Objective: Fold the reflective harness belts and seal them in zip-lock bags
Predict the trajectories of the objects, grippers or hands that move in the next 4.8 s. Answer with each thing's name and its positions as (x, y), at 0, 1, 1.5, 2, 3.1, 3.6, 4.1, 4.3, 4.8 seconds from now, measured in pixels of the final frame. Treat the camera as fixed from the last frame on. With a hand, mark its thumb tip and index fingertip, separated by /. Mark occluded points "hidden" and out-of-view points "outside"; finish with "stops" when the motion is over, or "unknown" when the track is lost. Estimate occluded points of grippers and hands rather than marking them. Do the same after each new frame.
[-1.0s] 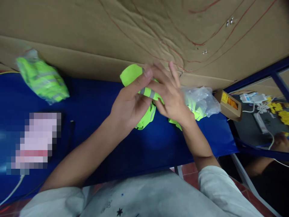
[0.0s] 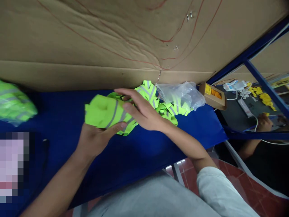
neon green reflective harness belt: (108, 113) (138, 137) (138, 136) (128, 125) (125, 112) (125, 124) (127, 155) (120, 156) (114, 161)
clear zip-lock bag: (177, 95) (132, 101) (135, 109) (114, 94) (107, 110) (121, 145) (120, 175) (110, 176) (104, 180)
right hand: (127, 102)/(120, 90) (144, 123)/(141, 125) (144, 123)/(137, 120) (141, 132)/(136, 124) (140, 129)/(134, 123) (142, 127)/(141, 126) (135, 134)/(134, 127) (135, 134)/(136, 126) (130, 142)/(134, 137)

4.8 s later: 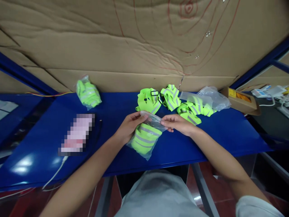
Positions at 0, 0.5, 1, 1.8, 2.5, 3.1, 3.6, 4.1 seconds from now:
neon green reflective harness belt: (145, 138) (143, 139) (145, 143) (146, 148) (147, 150) (147, 148) (146, 148) (144, 150)
clear zip-lock bag: (146, 134) (145, 133) (147, 138) (148, 143) (150, 144) (152, 146) stops
left hand: (149, 115)/(150, 114) (140, 108)/(146, 115) (145, 112)/(149, 116) (155, 122)/(153, 124) (159, 130)/(157, 123) (139, 125)/(133, 106) (112, 139)/(95, 118) (160, 119)/(157, 115)

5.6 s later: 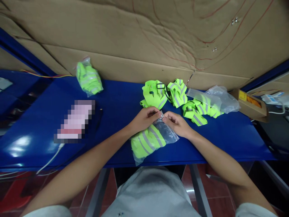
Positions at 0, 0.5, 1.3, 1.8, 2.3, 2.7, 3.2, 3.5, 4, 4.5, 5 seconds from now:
neon green reflective harness belt: (148, 142) (149, 143) (151, 131) (161, 123) (117, 87) (115, 91) stops
clear zip-lock bag: (153, 138) (154, 139) (153, 125) (163, 119) (113, 80) (114, 88) stops
neon green reflective harness belt: (154, 94) (154, 94) (154, 94) (154, 94) (154, 94) (154, 94) (161, 97) (161, 103) (171, 109) (175, 111) (186, 108)
left hand: (163, 114)/(161, 117) (163, 116)/(161, 120) (151, 101)/(150, 106) (162, 130)/(161, 102) (128, 87)/(99, 66) (158, 109)/(148, 91) (156, 114)/(165, 113) (168, 135)/(173, 129) (164, 119)/(164, 113) (163, 125)/(163, 112) (164, 132)/(169, 123)
right hand: (162, 118)/(165, 123) (161, 119)/(164, 121) (167, 111)/(169, 117) (182, 104)/(180, 112) (169, 111)/(166, 116) (166, 114)/(163, 117) (174, 104)/(173, 99) (166, 112)/(174, 94) (175, 103)/(171, 103) (188, 96)/(179, 96) (203, 91)/(195, 88)

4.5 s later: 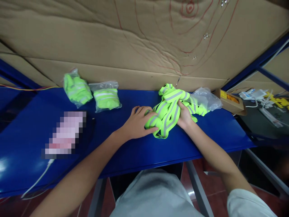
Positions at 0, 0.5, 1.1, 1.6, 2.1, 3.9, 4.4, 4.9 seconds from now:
neon green reflective harness belt: (166, 113) (177, 110) (177, 109) (184, 106) (173, 107) (160, 120) (162, 119) (189, 148)
left hand: (157, 128)/(156, 115) (158, 134)/(163, 125) (143, 114)/(147, 119) (147, 122)/(150, 116) (146, 127)/(150, 121) unknown
right hand: (177, 98)/(170, 99) (190, 93)/(182, 91) (195, 90)/(194, 96) (155, 119)/(154, 110) (149, 130)/(149, 117) (280, 98)/(267, 97) (255, 121)/(246, 120) (230, 102)/(232, 88)

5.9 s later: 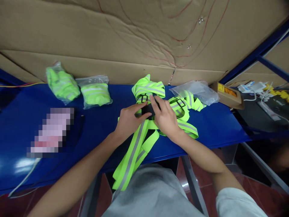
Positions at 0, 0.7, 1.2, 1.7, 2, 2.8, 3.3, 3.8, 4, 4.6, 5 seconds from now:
neon green reflective harness belt: (151, 127) (151, 119) (150, 124) (147, 122) (142, 122) (140, 122) (143, 124) (140, 122) (140, 122) (144, 122) (144, 124)
left hand: (150, 113)/(148, 103) (149, 87)/(144, 65) (147, 108)/(148, 95) (146, 107)/(149, 105) (150, 113)/(150, 99) (147, 114)/(150, 111) (148, 115)/(149, 104) (146, 110)/(151, 110) (142, 108)/(151, 107) (147, 111)/(147, 103) (151, 114)/(150, 111)
right hand: (159, 110)/(148, 94) (153, 117)/(142, 85) (153, 93)/(149, 102) (151, 100)/(139, 103) (143, 105)/(137, 96) (127, 91)/(130, 88) (136, 105)/(134, 98) (127, 89)/(142, 99) (132, 96)/(143, 101) (134, 102)/(134, 101) (127, 97)/(131, 98)

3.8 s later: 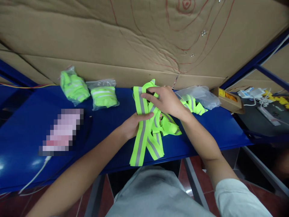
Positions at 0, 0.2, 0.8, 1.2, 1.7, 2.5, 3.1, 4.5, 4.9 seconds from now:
neon green reflective harness belt: (148, 124) (148, 124) (151, 124) (151, 126) (146, 121) (155, 107) (151, 117) (152, 121) (155, 113)
left hand: (154, 113)/(158, 113) (151, 111)/(158, 111) (155, 113)/(154, 106) (158, 116)/(157, 114) (157, 119)/(159, 119) (164, 124)/(168, 123) (157, 119)/(158, 118) (156, 124)/(163, 117) (160, 124)/(171, 116)
right hand: (139, 94)/(150, 103) (144, 100)/(152, 105) (144, 106)/(143, 104) (136, 101)/(139, 101) (139, 95)/(146, 101) (157, 81)/(157, 97) (140, 109)/(140, 94) (141, 113)/(137, 97) (143, 99)/(144, 84)

